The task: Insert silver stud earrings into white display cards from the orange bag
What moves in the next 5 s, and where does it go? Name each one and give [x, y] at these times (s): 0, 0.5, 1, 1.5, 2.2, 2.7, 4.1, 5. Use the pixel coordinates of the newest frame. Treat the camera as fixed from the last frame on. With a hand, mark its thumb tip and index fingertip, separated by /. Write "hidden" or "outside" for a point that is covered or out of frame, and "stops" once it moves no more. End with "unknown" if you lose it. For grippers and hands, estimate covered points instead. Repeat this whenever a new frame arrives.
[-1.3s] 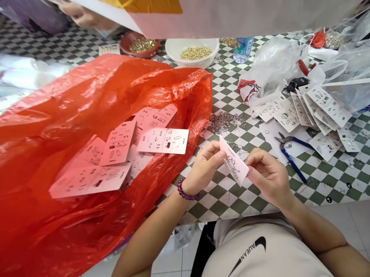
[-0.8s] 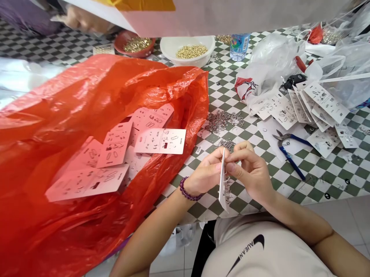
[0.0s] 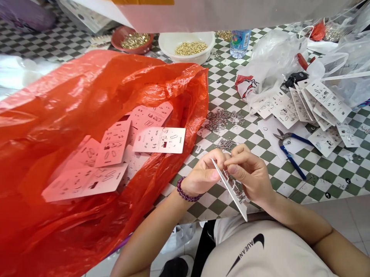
white earring display card: [230, 189] [233, 190] [234, 193] [233, 194] [236, 191] [235, 191] [239, 196] [240, 188]
left hand: [221, 174]/[215, 170] [220, 176]/[214, 172] [218, 176]/[214, 175] [220, 176]/[214, 174] [221, 175]/[217, 174] [223, 175]/[218, 174] [227, 180]/[219, 178] [226, 179]/[219, 172]
right hand: [226, 169]/[225, 166] [225, 174]/[225, 171] [227, 174]/[225, 172] [228, 173]/[225, 173] [230, 171]/[226, 170] [230, 173]/[226, 172] [230, 176]/[227, 177] [229, 170]/[229, 174]

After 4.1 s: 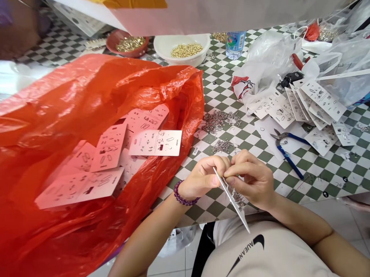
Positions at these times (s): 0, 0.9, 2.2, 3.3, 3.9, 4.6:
white earring display card: [232, 199] [225, 194] [235, 168] [338, 75] stops
white earring display card: [156, 142] [156, 142] [156, 142] [148, 137] [199, 158] [203, 144]
left hand: [223, 182]/[215, 181] [222, 181]/[215, 174] [230, 161]/[227, 161] [150, 132]/[128, 118] [211, 160]/[210, 134] [209, 149]/[204, 128]
right hand: [225, 178]/[222, 179] [225, 172]/[225, 176] [245, 167]/[232, 163] [271, 140]/[268, 132] [238, 157]/[235, 157] [235, 155]/[234, 160]

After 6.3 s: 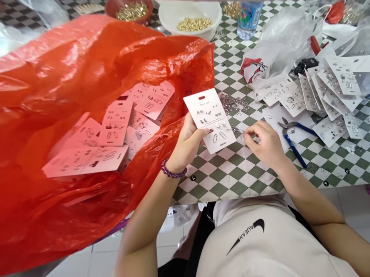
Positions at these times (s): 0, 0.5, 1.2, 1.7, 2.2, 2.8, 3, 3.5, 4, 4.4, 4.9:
white earring display card: [210, 120] [225, 125] [230, 132] [249, 135] [244, 138] [219, 136] [219, 136] [232, 142] [218, 142] [223, 139] [220, 148]
left hand: [208, 128]/[204, 108] [225, 140]/[223, 120] [224, 136]/[226, 118] [242, 147]/[245, 132] [244, 151]/[238, 142] [221, 152]/[215, 143] [220, 152]/[215, 143] [234, 156]/[229, 147] [227, 152]/[225, 148] [229, 151]/[227, 146] [234, 157]/[229, 150]
right hand: [247, 134]/[246, 139] [231, 146]/[231, 151] [243, 140]/[240, 137] [259, 144]/[256, 144] [256, 149]/[252, 144] [247, 101]/[241, 104] [245, 107]/[240, 110] [245, 106]/[244, 109] [249, 119]/[246, 121] [249, 118]/[247, 121] [251, 119]/[249, 121]

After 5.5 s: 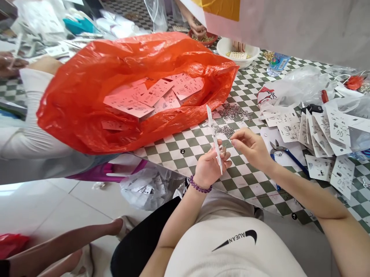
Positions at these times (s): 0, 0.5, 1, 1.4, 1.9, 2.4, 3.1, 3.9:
white earring display card: [214, 140] [214, 150] [218, 149] [217, 147] [219, 150] [225, 149] [237, 151] [220, 132]
left hand: [220, 149]/[219, 145] [224, 157]/[219, 153] [224, 156]/[219, 153] [225, 155]/[220, 151] [227, 156]/[222, 154] [227, 158]/[226, 155] [233, 160]/[232, 156] [225, 149]/[217, 138]
right hand: [232, 141]/[231, 143] [226, 153]/[224, 155] [226, 150]/[226, 153] [226, 151]/[225, 153] [224, 154]/[228, 156] [229, 156]/[232, 157] [229, 159]/[233, 160] [230, 146]/[230, 146]

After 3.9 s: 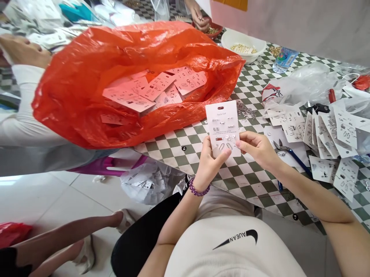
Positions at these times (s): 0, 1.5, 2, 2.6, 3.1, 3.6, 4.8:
white earring display card: [223, 129] [210, 129] [210, 128] [210, 128] [208, 129] [205, 134] [202, 132]
left hand: [228, 147]/[219, 136] [218, 143]/[214, 138] [217, 142]/[214, 138] [217, 141]/[214, 138] [213, 142]/[212, 138] [207, 146]/[210, 144] [206, 145]/[207, 145]
right hand: [234, 144]/[233, 144] [243, 114]/[238, 115] [243, 112]/[239, 115] [242, 116]/[238, 117] [239, 118]/[238, 120] [219, 130]/[220, 132] [213, 144]/[211, 146]

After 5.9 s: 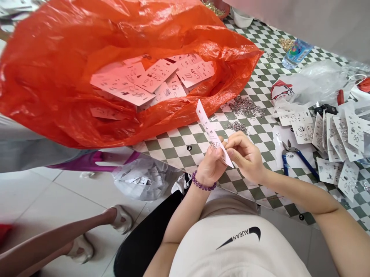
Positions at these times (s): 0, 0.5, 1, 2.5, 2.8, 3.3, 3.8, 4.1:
right hand: [227, 150]/[225, 152] [227, 152]/[227, 149] [228, 152]/[229, 148] [232, 155]/[233, 152] [226, 156]/[228, 150] stops

